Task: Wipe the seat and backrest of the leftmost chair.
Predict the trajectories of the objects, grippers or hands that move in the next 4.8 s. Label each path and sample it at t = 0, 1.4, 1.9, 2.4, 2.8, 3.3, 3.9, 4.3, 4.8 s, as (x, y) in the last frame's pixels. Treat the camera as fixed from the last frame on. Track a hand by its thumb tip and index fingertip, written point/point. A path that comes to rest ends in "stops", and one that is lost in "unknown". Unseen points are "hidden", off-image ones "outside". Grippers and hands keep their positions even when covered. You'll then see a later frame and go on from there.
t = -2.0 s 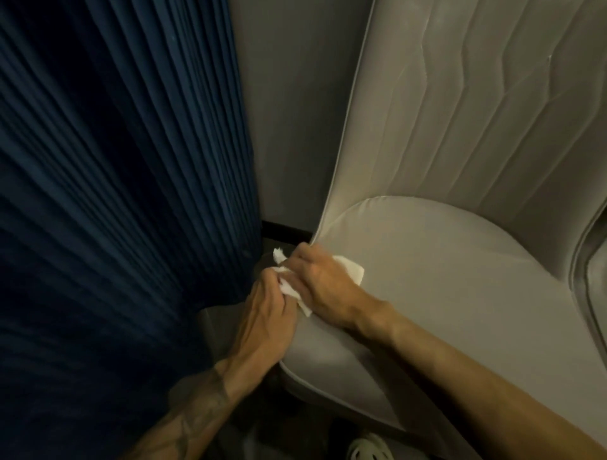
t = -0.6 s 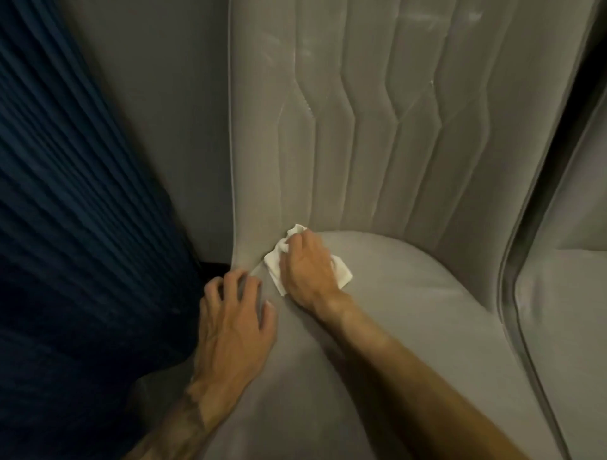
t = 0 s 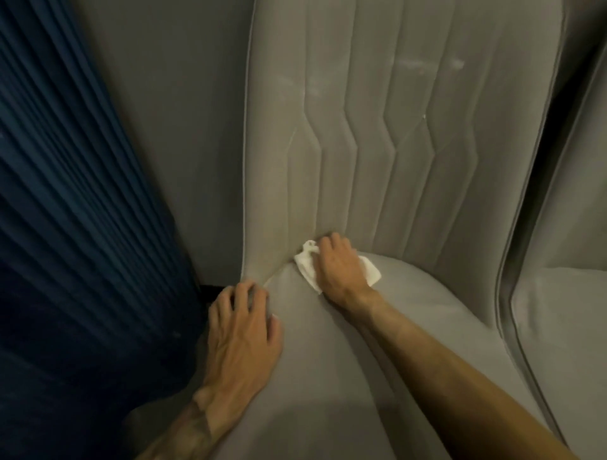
white rag: (334, 267) (461, 63) (482, 16) (440, 67) (444, 49) (438, 98) (440, 101) (428, 142) (416, 171)
left hand: (270, 317)/(263, 300) (286, 135)/(271, 89) stops
right hand: (315, 256)/(319, 251) (430, 61)/(445, 54) outside (418, 63)/(430, 60) (423, 39)/(437, 42) (413, 91)/(425, 88) (412, 96)/(426, 93) (402, 139)/(412, 135) (398, 170)/(404, 161)

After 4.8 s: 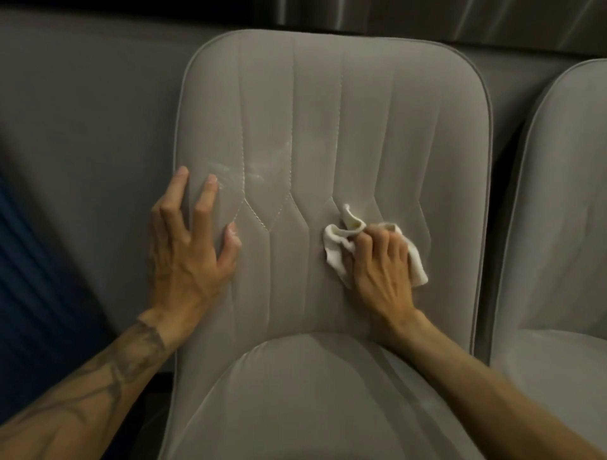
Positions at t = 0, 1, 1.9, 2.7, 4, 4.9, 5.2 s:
white rag: (371, 250) (350, 271) (331, 128) (302, 83) (268, 174) (267, 288) (269, 278)
left hand: (225, 223)/(205, 178) (224, 224)/(203, 178) (225, 224)/(206, 178) (224, 224)/(202, 179) (220, 225)/(196, 180) (205, 226)/(197, 180) (207, 227)/(199, 181)
right hand: (353, 250)/(358, 241) (328, 276)/(329, 265) (306, 124)/(317, 116) (271, 75)/(285, 68) (253, 173)/(260, 169) (242, 287)/(252, 284) (246, 278)/(256, 274)

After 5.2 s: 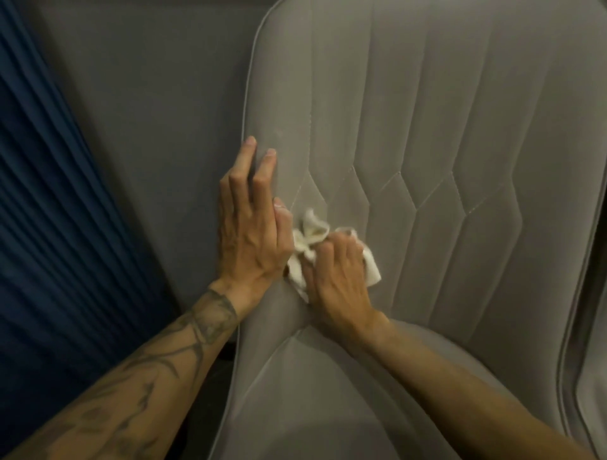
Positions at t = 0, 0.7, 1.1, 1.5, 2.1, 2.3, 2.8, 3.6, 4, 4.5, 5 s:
white rag: (328, 256) (329, 225) (306, 148) (273, 116) (265, 139) (252, 278) (308, 363) outside outside outside outside
left hand: (271, 200)/(266, 151) (270, 199)/(260, 154) (268, 269)/(237, 222) (271, 270)/(237, 222) (237, 402)/(227, 356) (229, 407)/(230, 357) (230, 415)/(229, 360) outside outside outside outside
right hand: (305, 255)/(315, 252) (305, 220)/(312, 215) (279, 142)/(290, 134) (231, 114)/(249, 98) (235, 125)/(254, 124) (225, 281)/(239, 273) (274, 364)/(286, 357) outside outside outside outside

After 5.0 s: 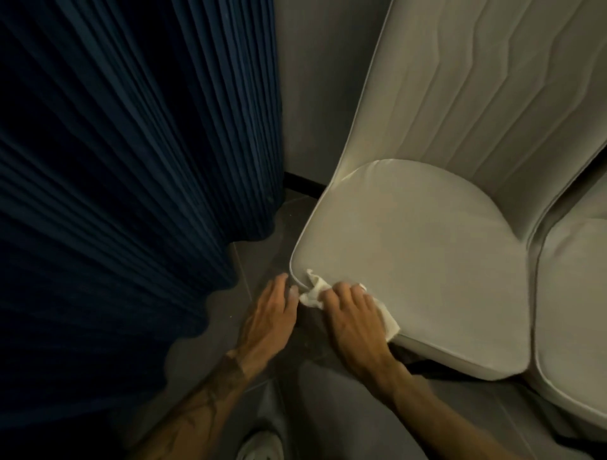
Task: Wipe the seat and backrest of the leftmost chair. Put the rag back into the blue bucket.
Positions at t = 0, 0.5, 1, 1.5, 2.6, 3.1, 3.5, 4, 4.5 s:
white rag: (348, 307) (431, 332) hidden hidden hidden hidden hidden hidden hidden
left hand: (293, 286)/(287, 275) (335, 300)/(331, 279) unknown
right hand: (319, 311)/(326, 304) (429, 308)/(431, 299) unknown

